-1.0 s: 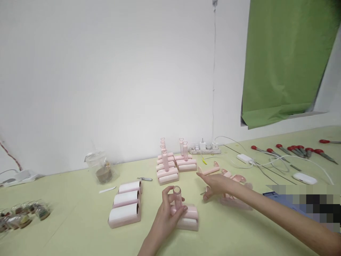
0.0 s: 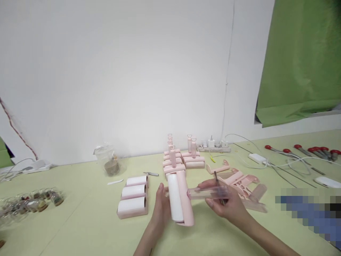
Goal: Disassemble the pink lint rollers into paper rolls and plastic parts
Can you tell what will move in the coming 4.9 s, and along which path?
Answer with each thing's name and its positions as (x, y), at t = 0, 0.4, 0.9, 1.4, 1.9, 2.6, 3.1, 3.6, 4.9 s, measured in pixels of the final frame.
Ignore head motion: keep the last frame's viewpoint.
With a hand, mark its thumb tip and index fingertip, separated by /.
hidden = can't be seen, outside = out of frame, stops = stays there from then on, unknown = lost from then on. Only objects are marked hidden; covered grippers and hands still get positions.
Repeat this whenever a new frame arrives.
small screwdriver: (218, 186) (207, 188) (200, 182) (206, 185) (196, 195) (203, 197) (206, 196) (205, 173) (167, 243)
white lint paper roll: (175, 197) (180, 208) (180, 206) (179, 207) (180, 204) (187, 212) (189, 217) (169, 199) (151, 185)
pink plastic roller frame: (185, 197) (190, 211) (190, 209) (188, 207) (183, 191) (196, 215) (202, 225) (218, 194) (197, 197)
translucent pink roller handle: (208, 193) (207, 205) (209, 187) (214, 188) (221, 189) stops
left hand: (166, 188)/(174, 191) (193, 213)/(192, 213) (187, 201)/(183, 198) (187, 203)/(179, 196) (187, 206)/(182, 198) (197, 210)/(189, 201) (201, 213)/(189, 201) (177, 189)/(167, 185) (154, 184)/(147, 178)
right hand: (204, 197)/(200, 188) (202, 188)/(208, 200) (210, 188)/(200, 185) (206, 186)/(204, 185) (199, 198)/(192, 195) (194, 200)/(190, 189) (195, 194)/(200, 206) (203, 173)/(208, 173) (172, 244)/(169, 237)

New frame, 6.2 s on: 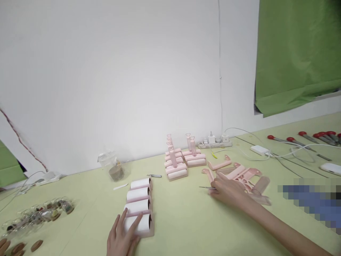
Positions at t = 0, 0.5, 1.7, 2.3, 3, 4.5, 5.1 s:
small screwdriver: (208, 188) (176, 154) (203, 219) (207, 223) (206, 175) (215, 174) (205, 181)
white lint paper roll: (137, 225) (137, 203) stops
white lint paper roll: (177, 174) (177, 174) (167, 210) (176, 218) (188, 207) (187, 221) (176, 201)
translucent pink roller cover: (143, 234) (141, 211) (137, 212) stops
translucent pink roller cover: hidden hidden hidden hidden (188, 212) (179, 194) (179, 194)
pink plastic roller frame: (210, 178) hidden (209, 184) (209, 184) (209, 184) hidden (196, 182)
pink plastic roller frame: (176, 168) (176, 168) (175, 205) (181, 202) (189, 198) (197, 223) (182, 205)
translucent pink roller handle: (174, 158) (172, 159) (193, 221) (198, 227) (176, 194) (216, 184) (207, 180)
pink handle cap with heart loop: (172, 149) (171, 149) (209, 223) (211, 215) (206, 172) hidden hidden
left hand: (130, 233)/(140, 217) (134, 213)/(137, 194) (193, 223)/(191, 229) (212, 246)/(205, 242) (183, 198)/(180, 190) (197, 225)/(194, 207) (181, 196)/(176, 190)
right hand: (217, 190)/(219, 195) (172, 157)/(176, 153) (198, 221)/(205, 222) (208, 218)/(219, 220) (206, 183)/(207, 176) (210, 180)/(208, 184) (205, 182)/(204, 186)

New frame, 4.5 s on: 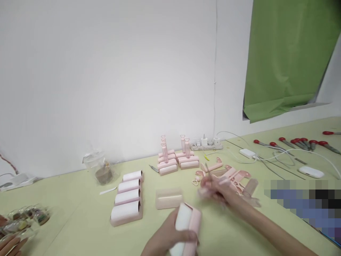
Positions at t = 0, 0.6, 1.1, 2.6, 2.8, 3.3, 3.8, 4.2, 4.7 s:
small screwdriver: (211, 178) (200, 185) (198, 206) (208, 179) (185, 197) (179, 200) (176, 200) (183, 174) (171, 169)
white lint paper roll: (181, 228) (170, 206) (175, 208) (162, 204) (161, 200) (165, 201) (164, 203) (157, 197) (169, 179)
pink plastic roller frame: (193, 231) (176, 212) (178, 195) (206, 202) (215, 206) stops
translucent pink roller handle: (212, 188) (203, 183) (197, 180) stops
left hand: (194, 233)/(189, 213) (176, 202)/(170, 194) (181, 208)/(174, 195) (170, 194)/(158, 190) (168, 196)/(160, 191) (170, 201)/(163, 196) (167, 205)/(162, 197) (163, 196)/(155, 186) (174, 184)/(169, 171)
right hand: (206, 184)/(204, 188) (201, 186)/(200, 190) (194, 204)/(192, 210) (205, 181)/(204, 180) (187, 195)/(183, 199) (179, 198)/(180, 208) (179, 199)/(180, 210) (187, 177)/(185, 184) (169, 174)/(170, 178)

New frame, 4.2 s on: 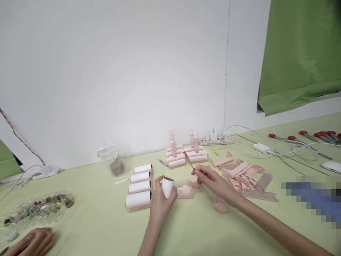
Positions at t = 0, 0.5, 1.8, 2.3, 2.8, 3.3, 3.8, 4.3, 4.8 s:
small screwdriver: (192, 166) (181, 161) (225, 167) (199, 140) (196, 181) (205, 195) (218, 229) (227, 204) (216, 193)
white lint paper roll: (167, 188) (179, 171) (129, 218) (132, 207) stops
white lint paper roll: (199, 159) (199, 159) (199, 159) (199, 158) (183, 220) (164, 201) (166, 219) (175, 207) (192, 211)
translucent pink roller cover: (184, 190) (184, 190) (136, 227) (140, 215) (133, 216) stops
pink plastic roller frame: (197, 154) (197, 154) (197, 154) (198, 153) (187, 219) (168, 196) (175, 212) (184, 203) (191, 200)
translucent pink roller handle: (196, 144) (196, 144) (196, 144) (197, 144) (184, 191) (180, 197) (208, 225) (202, 221) (182, 188)
pink handle cap with heart loop: hidden hidden (201, 133) (196, 134) (183, 175) (186, 190) (222, 227) (231, 204) (215, 164)
left hand: (173, 187)/(165, 178) (184, 176)/(179, 163) (129, 223)/(135, 205) (145, 211)/(139, 191) (193, 193)/(190, 176) (183, 200)/(180, 202) (200, 222)/(201, 231) (210, 228)/(198, 227) (193, 203)/(180, 181)
right hand: (196, 169)/(195, 176) (179, 166)/(180, 170) (205, 162)/(204, 163) (194, 140)/(200, 144) (192, 184)/(189, 184) (199, 195)/(196, 198) (206, 219)/(211, 225) (213, 202)/(229, 210) (218, 169)/(224, 163)

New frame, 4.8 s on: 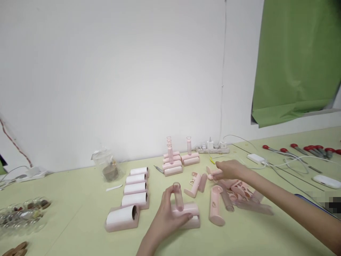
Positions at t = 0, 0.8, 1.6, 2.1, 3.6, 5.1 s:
small screwdriver: (213, 204) (198, 187) (210, 212) (215, 173) (203, 209) (211, 170)
white lint paper roll: (188, 223) (183, 204) (184, 223) (177, 217) (171, 208) (174, 214)
translucent pink roller cover: (189, 226) (183, 211) (178, 202) stops
pink plastic roller frame: (186, 210) (181, 195) (195, 221) (186, 215) (184, 208) (202, 191)
translucent pink roller handle: (178, 197) (190, 186) (219, 213) (213, 173) (212, 188) hidden
left hand: (188, 214)/(176, 189) (177, 216)/(172, 201) (193, 211)/(194, 216) (182, 203)/(184, 206) (187, 206)/(177, 201) (180, 198)/(173, 198)
right hand: (214, 178)/(221, 172) (187, 183)/(188, 183) (205, 209)/(209, 219) (207, 175)/(207, 172) (192, 213)/(189, 191) (206, 170)/(212, 173)

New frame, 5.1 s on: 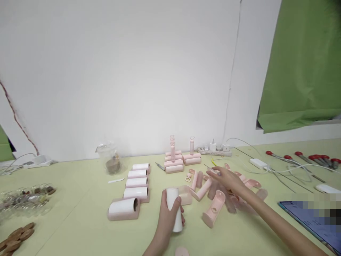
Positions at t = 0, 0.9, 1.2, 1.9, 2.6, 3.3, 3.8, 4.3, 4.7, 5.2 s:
small screwdriver: (212, 170) (180, 182) (182, 193) (188, 185) (200, 163) (170, 148) (206, 172) (216, 198) (220, 211) (237, 182)
white lint paper roll: (174, 208) (161, 191) (162, 192) (158, 197) (181, 200) (149, 210) (120, 220) stops
pink lint roller: (174, 165) (174, 165) (174, 165) (174, 165) (174, 165) (175, 166) (178, 197) (186, 211) (195, 235) (200, 239)
translucent pink roller cover: (184, 195) (184, 195) (184, 195) (184, 195) (190, 206) hidden hidden (136, 223) stops
pink plastic roller frame: (203, 189) (212, 187) stops
pink handle cap with heart loop: hidden hidden hidden hidden (177, 141) (174, 143) (204, 167) (205, 191) (228, 206) (235, 199)
left hand: (181, 194)/(174, 194) (168, 189)/(160, 181) (168, 191)/(161, 180) (160, 201)/(159, 193) (184, 209)/(184, 190) unknown
right hand: (208, 170)/(212, 174) (179, 182)/(182, 190) (180, 193)/(187, 203) (187, 186)/(190, 196) (200, 163)/(199, 171) (168, 147)/(170, 145) (198, 172)/(199, 167) (207, 197)/(213, 198) (209, 207)/(214, 212) (216, 184)/(223, 195)

